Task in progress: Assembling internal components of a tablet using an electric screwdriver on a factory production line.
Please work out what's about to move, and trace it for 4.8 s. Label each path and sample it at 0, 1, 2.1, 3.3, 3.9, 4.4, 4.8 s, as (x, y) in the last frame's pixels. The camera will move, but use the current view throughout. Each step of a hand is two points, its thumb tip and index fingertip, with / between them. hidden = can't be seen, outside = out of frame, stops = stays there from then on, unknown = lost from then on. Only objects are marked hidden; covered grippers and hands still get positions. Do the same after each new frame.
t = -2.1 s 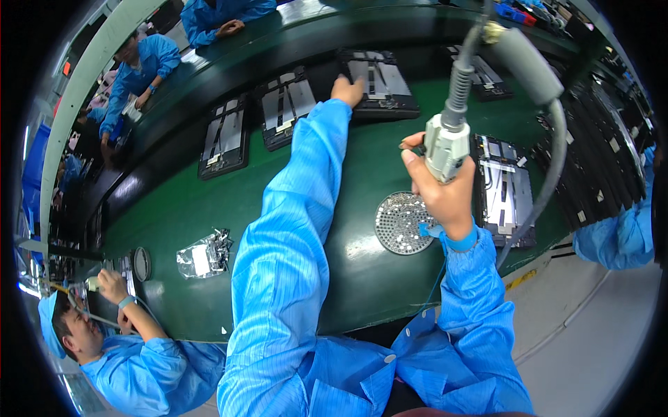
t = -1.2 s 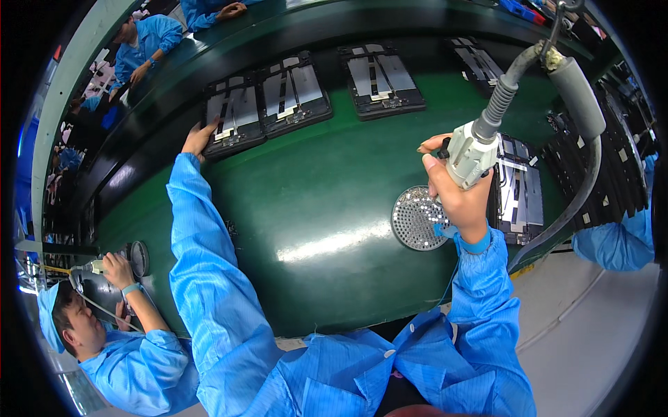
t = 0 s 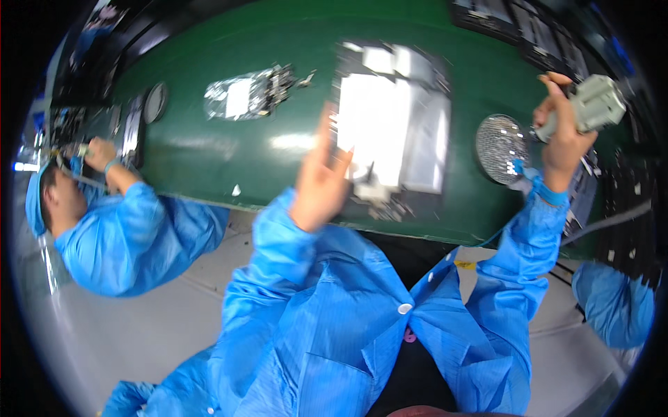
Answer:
white electric screwdriver: (591, 105) (540, 138) (512, 138) (513, 132) (400, 84) (375, 85) (372, 92)
black tablet chassis with silver panel: (390, 130) (410, 174) stops
small black flex cable part: hidden hidden (349, 50) (361, 54) (382, 85) (388, 85) hidden
left hand: (349, 144)/(323, 105) (294, 56)/(293, 46) (344, 59)/(342, 43) (352, 61)/(351, 47) (367, 83)/(372, 80) (367, 84)/(370, 82) (368, 85)/(372, 87)
right hand: (548, 83)/(542, 72) (541, 103)/(533, 91) (526, 91)/(515, 87) (517, 89)/(512, 79) (390, 11)/(376, 14) (370, 17)/(360, 18) (362, 21)/(354, 32)

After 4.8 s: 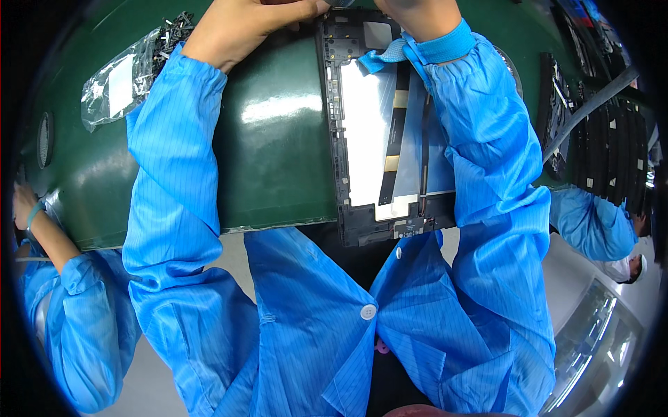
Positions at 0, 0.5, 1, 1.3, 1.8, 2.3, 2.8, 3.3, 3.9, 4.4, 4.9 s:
white electric screwdriver: (339, 2) (337, 0) outside outside outside (597, 35) (582, 40) (572, 31) (577, 25) (560, 20) (542, 11)
black tablet chassis with silver panel: (388, 127) (388, 127) (388, 127) (388, 127) (388, 127) outside hidden hidden hidden hidden hidden
black tablet chassis with silver panel: hidden hidden hidden hidden hidden hidden hidden hidden (410, 50) (391, 87) (391, 87)
left hand: (309, 11)/(314, 14) (308, 10)/(312, 13) (307, 11)/(311, 15) (292, 12)/(298, 8) (366, 194)/(301, 177) (155, 69)/(170, 71) unknown

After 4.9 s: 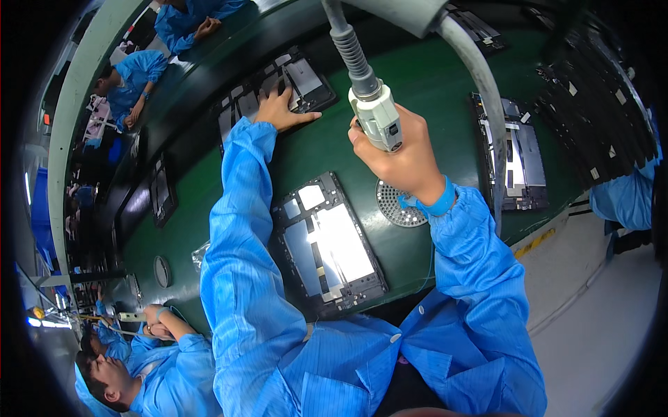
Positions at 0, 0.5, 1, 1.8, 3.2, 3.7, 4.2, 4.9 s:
white electric screwdriver: (377, 117) (366, 124) (355, 136) (429, 88) (399, 184) (395, 186) (398, 178) (281, 211)
black tablet chassis with silver panel: (297, 83) (294, 82) (378, 44) (349, 88) stops
small black flex cable part: hidden hidden hidden (253, 213) (250, 166) (248, 163) (255, 169) (305, 192)
left hand: (316, 118)/(288, 87) (311, 118)/(283, 74) (384, 82)/(364, 37) (255, 220)/(250, 211) (247, 176)/(247, 166) (250, 177)/(246, 166) (249, 184)/(251, 173) (294, 196)/(295, 190)
right hand: (355, 138)/(360, 126) (348, 144)/(349, 126) (349, 152)/(354, 128) (390, 111)/(388, 99) (376, 146)/(367, 153) (373, 150)/(366, 155) (376, 148)/(369, 141) (241, 183)/(239, 182)

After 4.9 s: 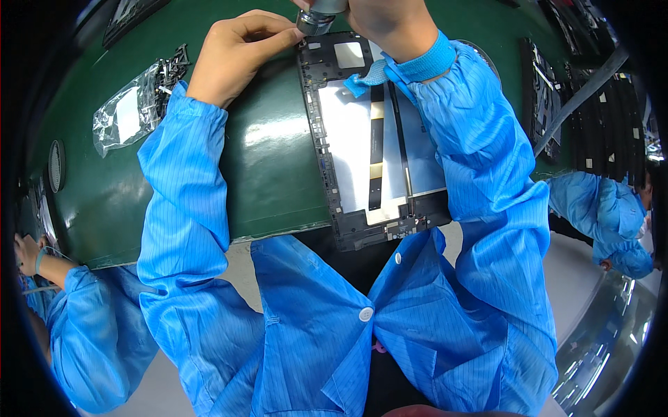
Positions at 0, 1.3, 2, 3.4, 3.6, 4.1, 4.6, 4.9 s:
white electric screwdriver: (322, 10) (299, 41) outside (558, 24) (554, 24) (562, 21) (561, 31) (560, 22)
black tablet chassis with silver panel: (376, 141) (376, 141) (381, 139) outside stops
black tablet chassis with silver panel: outside outside outside outside outside (335, 53) (350, 83) (350, 83)
small black flex cable part: hidden hidden hidden (125, 25) (125, 25) (125, 25) (161, 7) outside
left hand: (289, 37)/(289, 35) (278, 42)/(280, 35) (393, 244)/(386, 194) outside outside (304, 70)/(279, 45) (135, 39)/(128, 44) (178, 9)/(177, 8)
right hand: outside outside outside (512, 4)/outside (507, 7)/outside (517, 2)/outside (519, 12)/(510, 4) (517, 0)/outside

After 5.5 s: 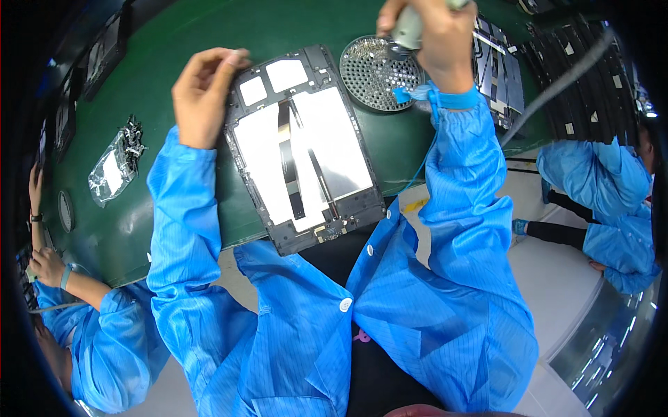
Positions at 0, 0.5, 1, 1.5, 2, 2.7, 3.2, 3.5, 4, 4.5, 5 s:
white electric screwdriver: (415, 21) (363, 47) (356, 60) (364, 49) (354, 42) (320, 36) (198, 77) (201, 79) (207, 88) (204, 91) (204, 74)
small black flex cable part: (247, 54) (184, 52) (192, 54) (194, 52) (188, 55) (222, 74) (218, 84) (223, 86) hidden hidden hidden
left hand: (229, 57)/(230, 50) (172, 66)/(175, 56) (177, 63)/(176, 52) (177, 64)/(178, 52) (177, 68)/(179, 59) (209, 79)/(215, 71) (215, 87)/(219, 78) (214, 90)/(217, 82) (216, 83)/(221, 78) (209, 84)/(212, 75) (217, 86)/(220, 79)
right hand: outside outside/(323, 2) outside/(327, 1) outside/(327, 8) outside outside (142, 28)/(145, 41) (151, 31)/(151, 39) (153, 33)/(154, 46) (142, 45)/(156, 61) (147, 37)/(156, 49)

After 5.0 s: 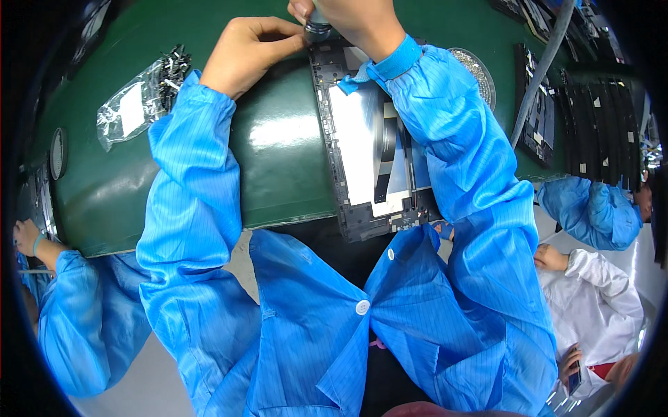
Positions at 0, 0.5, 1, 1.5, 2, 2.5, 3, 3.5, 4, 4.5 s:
white electric screwdriver: (318, 19) outside (550, 19) (519, 21) (500, 2) (535, 2) (568, 46) (545, 25) (538, 33) (492, 53)
black tablet chassis with silver panel: (378, 141) (374, 132) outside outside outside outside outside hidden hidden hidden
black tablet chassis with silver panel: hidden outside outside outside outside (297, 60) (347, 115) stops
small black flex cable part: hidden hidden hidden hidden hidden hidden hidden hidden (193, 56) (137, 66)
left hand: (296, 42)/(296, 37) (376, 227)/(359, 170) (346, 41)/outside outside outside (243, 82)/(218, 50) (228, 93)/(215, 80) (189, 55)/(180, 51) (191, 56)/(180, 58) (137, 71)/(136, 67)
right hand: outside outside (507, 0)/outside (482, 10)/(478, 5) (477, 0)/(474, 4) outside (537, 26)/(527, 4) (513, 16)/(503, 3) (505, 24)/(498, 6) (493, 21)/(481, 2)

